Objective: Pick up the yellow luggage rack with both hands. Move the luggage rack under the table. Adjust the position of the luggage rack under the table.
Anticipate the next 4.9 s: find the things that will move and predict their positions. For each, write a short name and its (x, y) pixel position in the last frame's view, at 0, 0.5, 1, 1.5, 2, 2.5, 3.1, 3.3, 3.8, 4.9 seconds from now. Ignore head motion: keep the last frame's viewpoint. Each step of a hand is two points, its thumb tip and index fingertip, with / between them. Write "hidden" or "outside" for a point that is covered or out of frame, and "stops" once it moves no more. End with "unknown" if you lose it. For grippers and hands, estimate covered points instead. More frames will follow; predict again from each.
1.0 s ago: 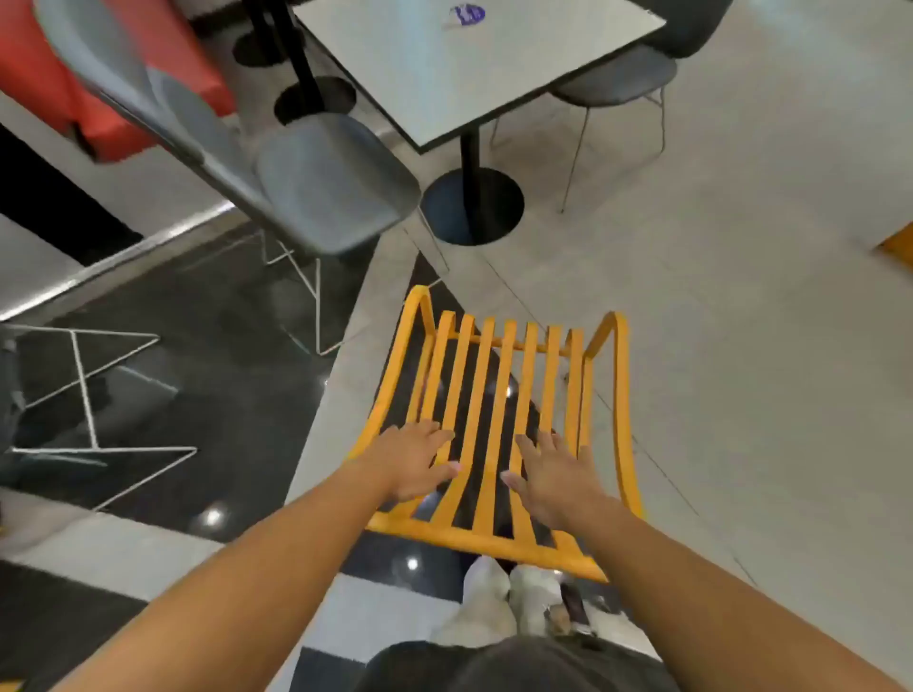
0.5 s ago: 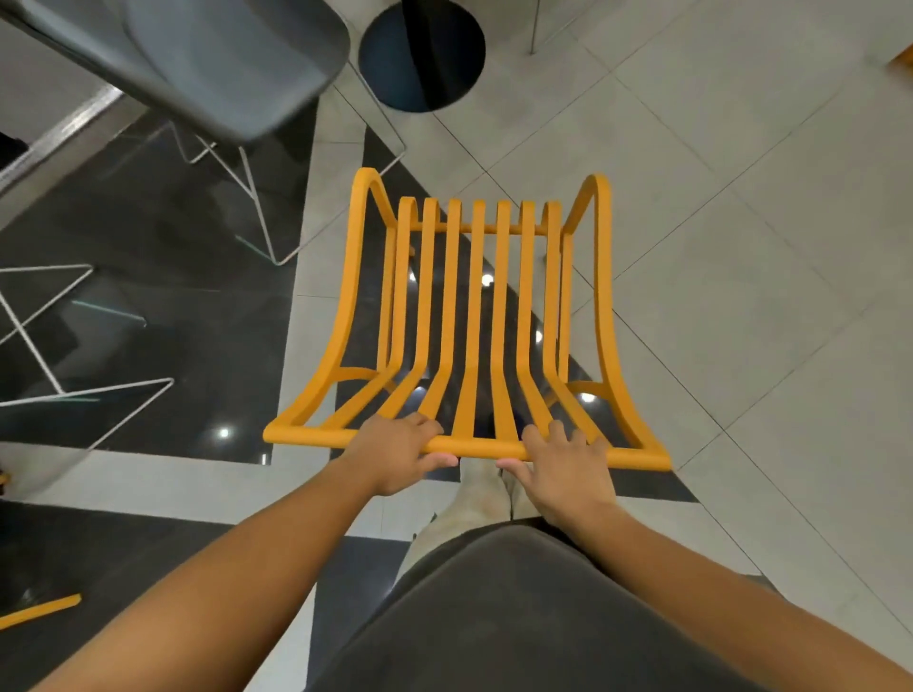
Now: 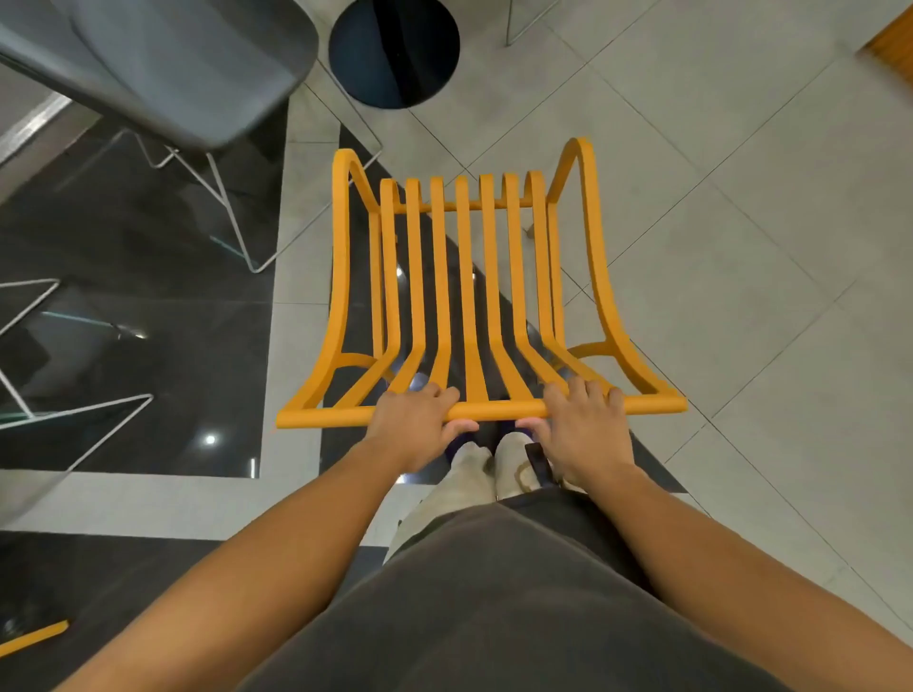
yellow slatted luggage rack (chair-like): (468, 300) (510, 167) (522, 60) outside outside outside outside outside outside outside
left hand: (474, 419)/(451, 397) (503, 259)/(471, 259) (488, 163)/(460, 165) (484, 79)/(455, 82) (484, 4)/(454, 20) outside outside outside outside outside
right hand: (522, 414)/(555, 408) (565, 255)/(593, 258) (589, 134)/(607, 134) (584, 57)/(603, 54) outside outside outside outside outside outside

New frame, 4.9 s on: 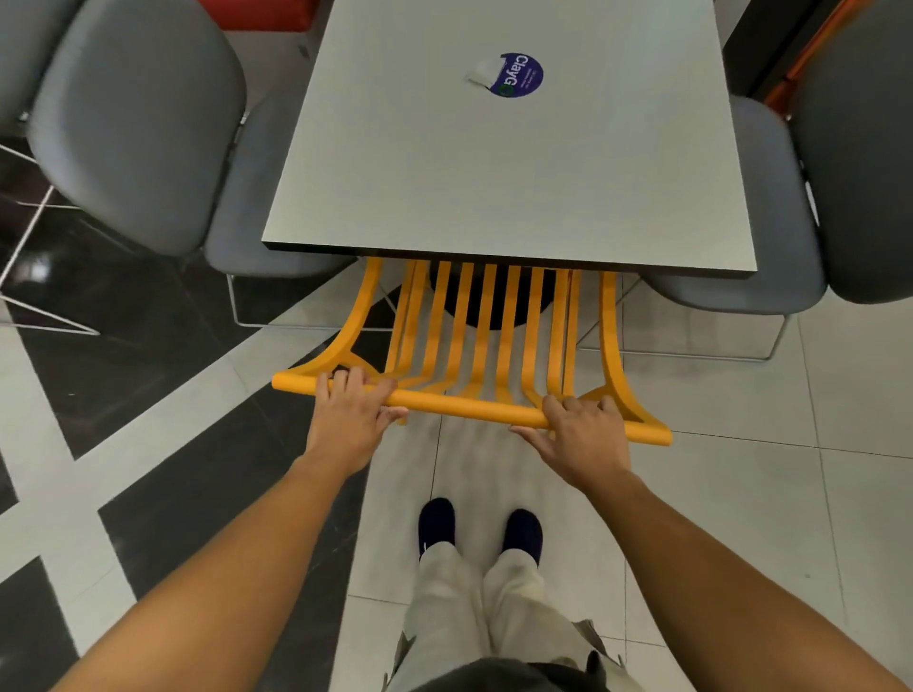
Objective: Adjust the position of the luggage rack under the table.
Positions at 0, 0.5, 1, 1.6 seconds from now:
left hand: (400, 404)/(384, 389) (394, 404)/(382, 388) (420, 410)/(405, 392) (412, 409)/(400, 392)
right hand: (516, 427)/(554, 422) (532, 423)/(559, 418) (560, 419)/(584, 412) (552, 421)/(576, 416)

